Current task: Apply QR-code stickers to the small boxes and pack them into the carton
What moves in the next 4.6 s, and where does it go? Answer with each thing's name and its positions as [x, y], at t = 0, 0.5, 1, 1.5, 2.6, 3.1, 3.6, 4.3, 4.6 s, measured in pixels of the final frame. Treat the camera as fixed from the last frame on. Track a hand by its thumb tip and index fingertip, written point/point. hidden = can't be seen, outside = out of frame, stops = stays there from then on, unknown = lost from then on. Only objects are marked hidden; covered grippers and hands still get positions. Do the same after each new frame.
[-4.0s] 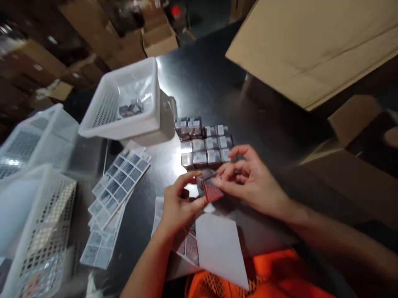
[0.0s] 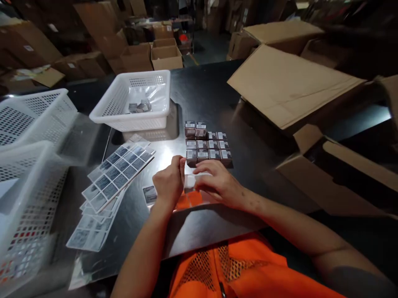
small dark glossy box: [201, 129] [201, 129] [202, 168] [209, 179] [205, 173] [183, 165] [177, 160] [180, 160] [184, 160]
white sticker backing sheet: [185, 192] [200, 208] [205, 221] [205, 221] [205, 221] [185, 203] [182, 196] [185, 205] [184, 202]
dark text sticker: hidden [210, 95] [232, 145] [214, 173] [208, 170] [185, 160] [179, 156] [181, 157] [185, 158]
left hand: [180, 160]/[177, 161] [192, 164]/[191, 165] [204, 175]/[200, 158] [208, 180]/[209, 165] [205, 176]/[204, 162] [188, 167]/[180, 155] [183, 161]/[172, 153] [183, 165]/[173, 153] [186, 165]/[177, 153]
right hand: [197, 188]/[195, 192] [206, 133]/[209, 101] [224, 165]/[233, 151] [219, 171]/[219, 151] [216, 170]/[230, 149] [200, 195]/[196, 185] [189, 200]/[188, 184] [191, 199]/[188, 188] [194, 197]/[191, 185]

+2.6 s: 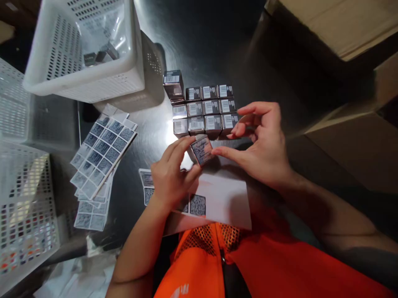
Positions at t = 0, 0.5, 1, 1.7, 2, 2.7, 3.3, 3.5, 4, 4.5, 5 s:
small dark glossy box: [201, 151] [173, 142] [166, 135] [174, 133] [177, 134] [165, 132] [167, 135] [169, 136] [185, 145] [202, 157] [204, 158]
white sticker backing sheet: [202, 201] [178, 187] [173, 182] [179, 190] [178, 186] [173, 182] [181, 185] [181, 183] [194, 217] stops
dark text sticker: [201, 150] [170, 138] [158, 135] [164, 134] [168, 136] hidden hidden hidden hidden hidden hidden
left hand: [198, 158]/[194, 139] [176, 147]/[162, 132] [165, 141]/[149, 131] [169, 144]/[151, 130] [172, 145]/[155, 131] [169, 142]/[145, 130] [172, 144]/[155, 131] [173, 144]/[156, 131] [183, 161]/[171, 137] [198, 172]/[194, 147] [200, 172]/[196, 149]
right hand: [211, 152]/[236, 116] [195, 180]/[187, 172] [180, 188]/[173, 173] [181, 188]/[178, 173] [186, 184]/[183, 168] [191, 184]/[185, 183] [195, 190]/[191, 171] [197, 179]/[192, 177] [228, 162]/[239, 154] [215, 158]/[230, 127] [215, 156]/[230, 129]

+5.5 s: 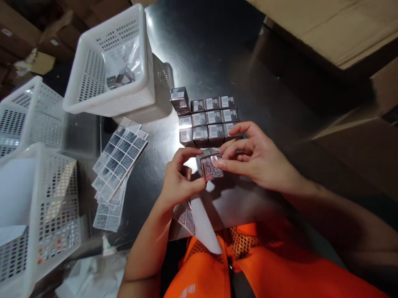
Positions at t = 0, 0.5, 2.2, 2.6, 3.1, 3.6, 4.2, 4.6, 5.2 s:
small dark glossy box: [210, 165] [207, 172] hidden hidden hidden hidden hidden hidden hidden
small dark glossy box: [180, 99] [180, 99] [180, 99] [180, 99] [180, 99] [180, 99] [175, 129] [201, 153] [211, 162]
white sticker backing sheet: [197, 219] [197, 219] [197, 219] [187, 199] [197, 179] [189, 180] [214, 200] stops
QR-code sticker: [212, 168] [211, 181] hidden hidden hidden hidden hidden hidden hidden
dark text sticker: hidden hidden hidden hidden hidden hidden [182, 124] [244, 139] [212, 163]
left hand: [205, 178]/[200, 156] [204, 183]/[191, 163] [186, 161]/[182, 151] [163, 155]/[165, 142] [170, 146]/[172, 146] [166, 144]/[168, 145] [180, 152]/[167, 131] [200, 164]/[189, 143] [205, 168]/[201, 150]
right hand: [215, 162]/[231, 137] [215, 178]/[225, 149] unknown

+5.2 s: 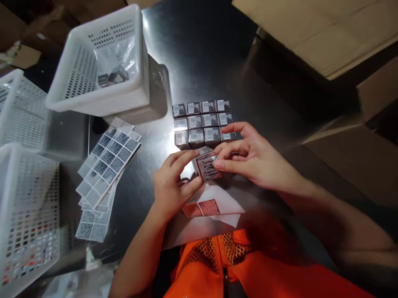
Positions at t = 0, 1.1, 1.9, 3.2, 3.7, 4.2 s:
small dark glossy box: [206, 166] [207, 166] [207, 165] outside hidden hidden
right hand: [214, 166]/[222, 135] [212, 162]/[223, 135] [206, 163]/[225, 136] outside outside outside/[380, 164]

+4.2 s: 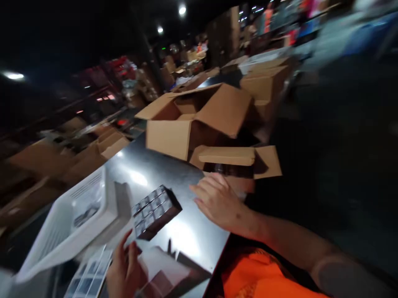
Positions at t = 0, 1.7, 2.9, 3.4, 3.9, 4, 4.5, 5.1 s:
small dark glossy box: hidden hidden hidden hidden [216, 157] [192, 167] [134, 248] [114, 254]
white sticker backing sheet: [162, 273] [136, 275] [171, 281] [166, 286] [169, 295] [169, 295] [169, 295] [147, 271]
right hand: [194, 197]/[190, 190] [145, 277]/[139, 255] unknown

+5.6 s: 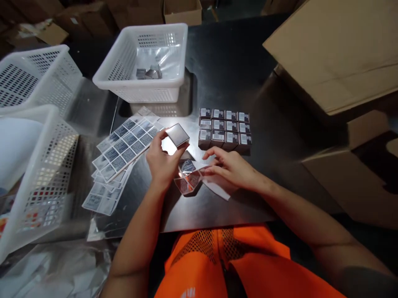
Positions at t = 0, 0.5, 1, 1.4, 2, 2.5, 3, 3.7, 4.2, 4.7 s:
small dark glossy box: [177, 136] [195, 149] [217, 164] [217, 163] [217, 163] [217, 164] [217, 164] [218, 164] [226, 171] [245, 195]
white sticker backing sheet: [199, 176] [224, 199] stops
QR-code sticker: [204, 170] [243, 156] [221, 165] [219, 163] [219, 164] [220, 165] [219, 164] [218, 165] [222, 173] [239, 190]
left hand: [184, 144]/[167, 130] [202, 154]/[188, 139] [210, 168]/[210, 151] [210, 168]/[212, 152] [209, 168]/[212, 152] [210, 168]/[212, 152] [209, 168]/[212, 153] [211, 168]/[212, 152] [216, 176]/[222, 156] [235, 200]/[250, 174]
right hand: [204, 170]/[203, 162] [257, 172]/[257, 167] [229, 156]/[235, 133] [226, 155]/[234, 136] [226, 155]/[234, 137] [227, 156]/[233, 139] [226, 155]/[234, 140] [224, 155]/[234, 141] [226, 169]/[221, 144] [248, 205]/[228, 184]

